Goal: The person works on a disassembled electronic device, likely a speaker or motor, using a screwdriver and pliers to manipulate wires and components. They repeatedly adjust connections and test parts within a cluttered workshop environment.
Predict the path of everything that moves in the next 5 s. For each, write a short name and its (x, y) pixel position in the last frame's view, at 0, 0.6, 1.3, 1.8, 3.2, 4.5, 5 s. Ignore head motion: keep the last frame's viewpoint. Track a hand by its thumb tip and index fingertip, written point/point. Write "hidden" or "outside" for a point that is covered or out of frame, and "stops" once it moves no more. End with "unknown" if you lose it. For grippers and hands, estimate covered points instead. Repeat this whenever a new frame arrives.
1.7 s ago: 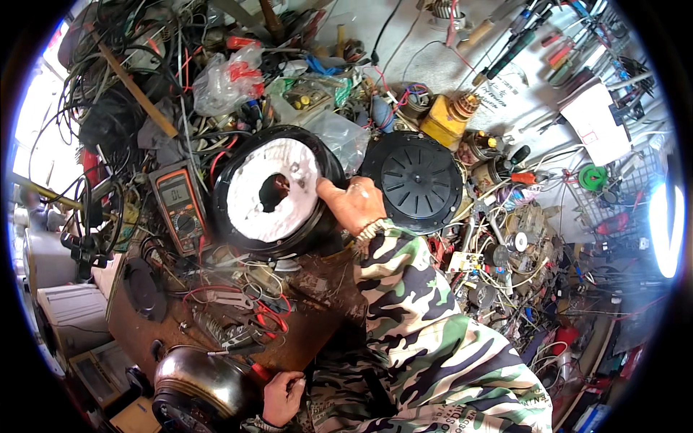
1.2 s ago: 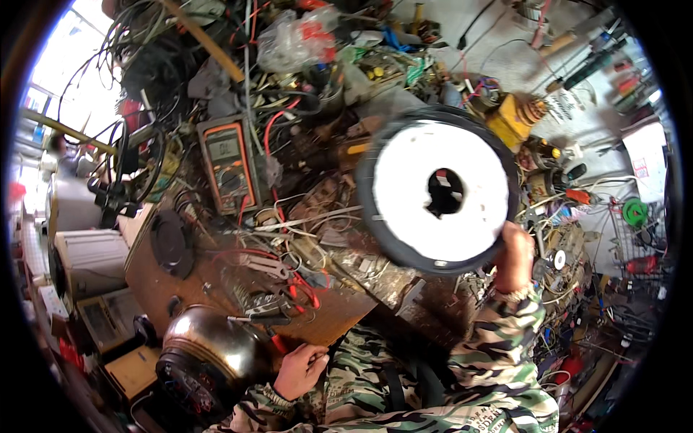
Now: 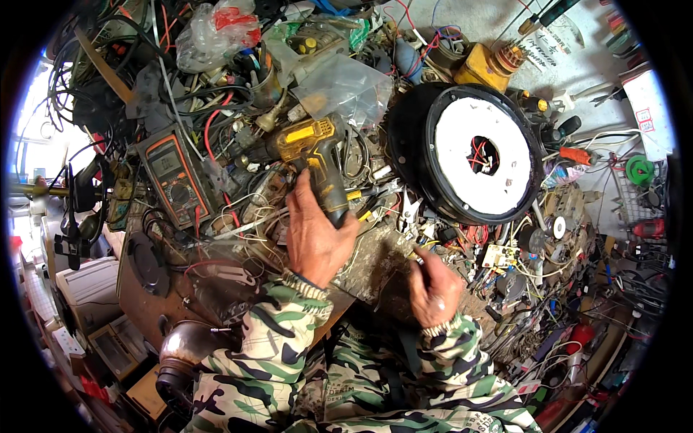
left hand: (346, 213)/(300, 170) (355, 184)/(356, 181) (357, 181)/(358, 180) (327, 235)/(330, 223) (298, 335)/(307, 319) (292, 362)/(298, 356) (248, 413)/(242, 408)
right hand: (415, 264)/(419, 248) (378, 232)/(376, 211) (389, 275)/(393, 258) (385, 271)/(390, 258) (394, 260)/(396, 252) (317, 291)/(316, 267) (239, 322)/(241, 319)

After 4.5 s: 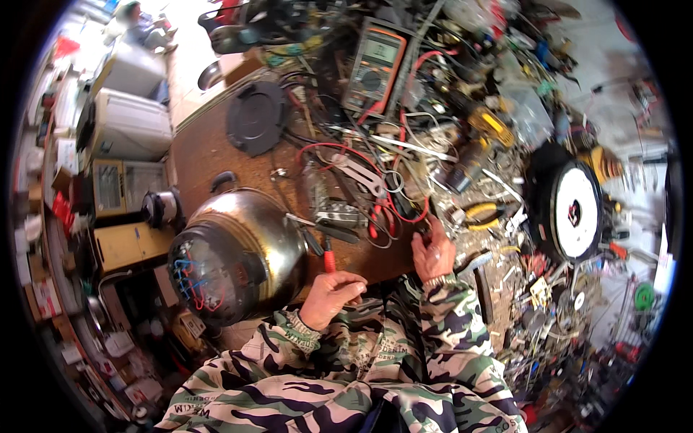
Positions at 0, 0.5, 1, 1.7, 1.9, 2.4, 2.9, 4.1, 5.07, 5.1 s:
round black housing with white insulation: (570, 210) (570, 210) (570, 210) (571, 212) (570, 210) (527, 181) (480, 146) (494, 154) stops
left hand: (359, 286)/(364, 283) (296, 317)/(293, 308) (266, 298)/(266, 294) (388, 297)/(386, 292) (395, 293)/(394, 288) (388, 282)/(385, 278) (377, 277)/(376, 274) (431, 282)/(430, 275) (444, 299)/(444, 290) (451, 301)/(452, 291)
right hand: (418, 235)/(429, 216) (342, 220)/(347, 219) (373, 245)/(381, 241) (562, 246)/(552, 248) (559, 248)/(553, 250) (515, 232)/(522, 232) (469, 185)/(492, 188) (528, 335)/(531, 335) (533, 324)/(535, 320) (536, 327)/(538, 323)

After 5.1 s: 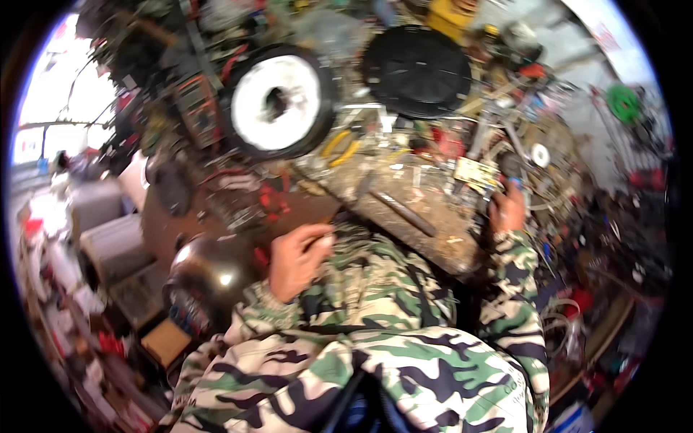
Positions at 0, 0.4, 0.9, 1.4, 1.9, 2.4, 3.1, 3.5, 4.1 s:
small metal screw: hidden hidden hidden hidden hidden hidden (464, 196) (328, 228) (322, 225)
left hand: (326, 240)/(327, 231) (311, 244)/(315, 232) (303, 245)/(308, 234) (307, 244)/(311, 233) (309, 246)/(313, 234) (310, 244)/(315, 234) (325, 239)/(331, 234) (321, 235)/(321, 228) (312, 230)/(315, 225)
right hand: (495, 202)/(494, 196) (478, 196)/(477, 189) (481, 202)/(478, 193) (478, 199)/(478, 192) (476, 199)/(477, 191) (476, 201)/(478, 194) (464, 207)/(468, 204) (335, 233)/(340, 224) (327, 232)/(325, 221)

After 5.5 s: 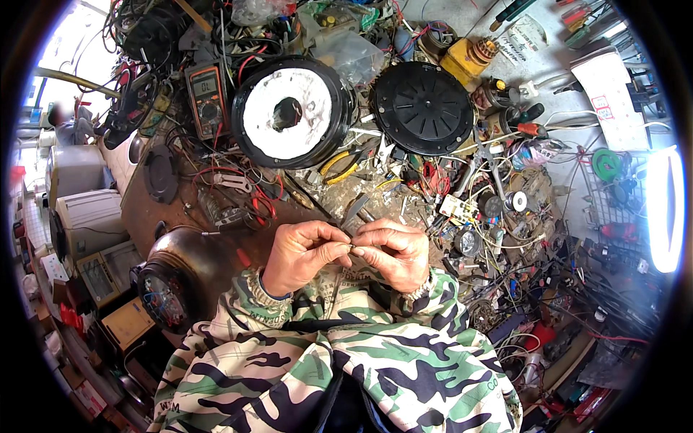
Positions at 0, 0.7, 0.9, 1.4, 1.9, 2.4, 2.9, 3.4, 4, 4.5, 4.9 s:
small metal screw: (351, 245) (350, 247) (347, 247) (264, 276) (203, 294) (194, 307) (193, 302) (190, 300) (183, 274) stops
left hand: (343, 246)/(347, 243) (345, 250)/(345, 245) (342, 253)/(341, 247) (280, 258)/(282, 252) (199, 298)/(204, 291) (195, 310)/(195, 303) (195, 306)/(195, 298) (192, 304)/(190, 297) (179, 296)/(171, 279) stops
right hand: (359, 251)/(356, 242) (354, 249)/(353, 250) (352, 243)/(351, 255) (289, 249)/(293, 259) (209, 298)/(201, 292) (198, 314)/(189, 309) (197, 307)/(186, 302) (191, 304)/(185, 299) (187, 275)/(184, 272) stops

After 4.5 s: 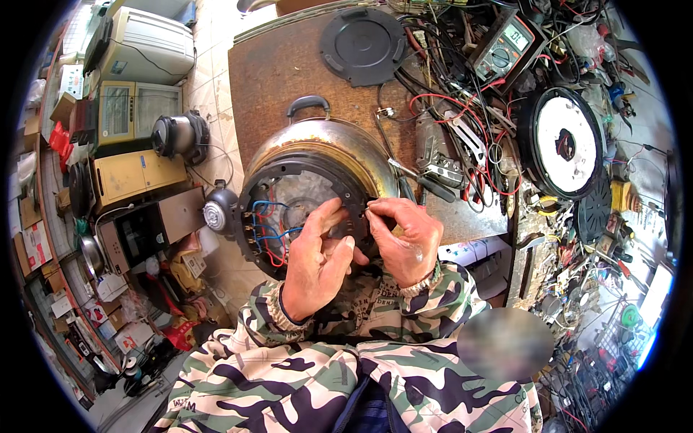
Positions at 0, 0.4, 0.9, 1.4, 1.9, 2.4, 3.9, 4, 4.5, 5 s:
small metal screw: (365, 209) (366, 207) (366, 207) (366, 204) (367, 207) hidden (367, 206) (367, 205) (374, 235) (365, 234)
left hand: (348, 240)/(334, 201) (347, 240)/(336, 201) (350, 243)/(339, 200) (351, 244)/(340, 201) (350, 243)/(338, 200) (350, 244)/(339, 201) (352, 238)/(343, 199) (352, 238)/(344, 199) (342, 244)/(332, 205) (341, 276)/(333, 242)
right hand: (374, 215)/(376, 205) (374, 214)/(378, 207) (374, 214)/(376, 211) (369, 214)/(372, 207) (371, 215)/(376, 208) (375, 225)/(378, 220) (374, 210)/(375, 208) (372, 213)/(375, 210) (377, 240)/(383, 239) (370, 238)/(375, 237)

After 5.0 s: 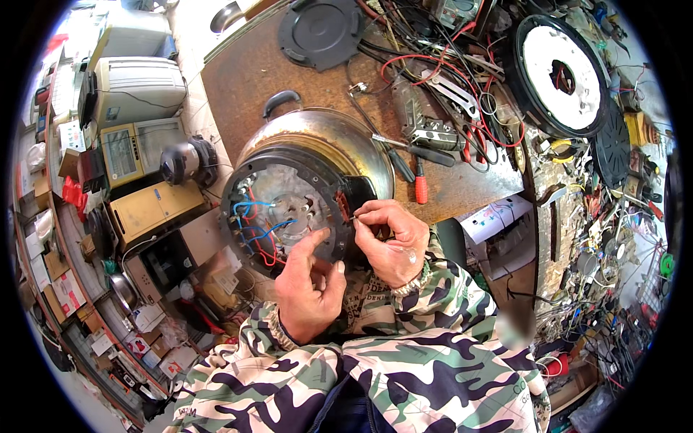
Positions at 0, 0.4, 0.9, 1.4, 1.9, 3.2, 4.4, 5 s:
left hand: (336, 267)/(318, 232) (342, 264)/(317, 216) (346, 262)/(322, 215) (344, 260)/(322, 214) (349, 260)/(329, 213) (363, 300)/(357, 276) (376, 264)/(361, 233) (338, 226)/(338, 223)
right hand: (358, 222)/(363, 220) (361, 226)/(366, 220) (364, 237)/(367, 232) (361, 246)/(366, 235) (362, 254)/(366, 245) (421, 240)/(426, 226) (401, 234)/(393, 225) (390, 237)/(375, 221)

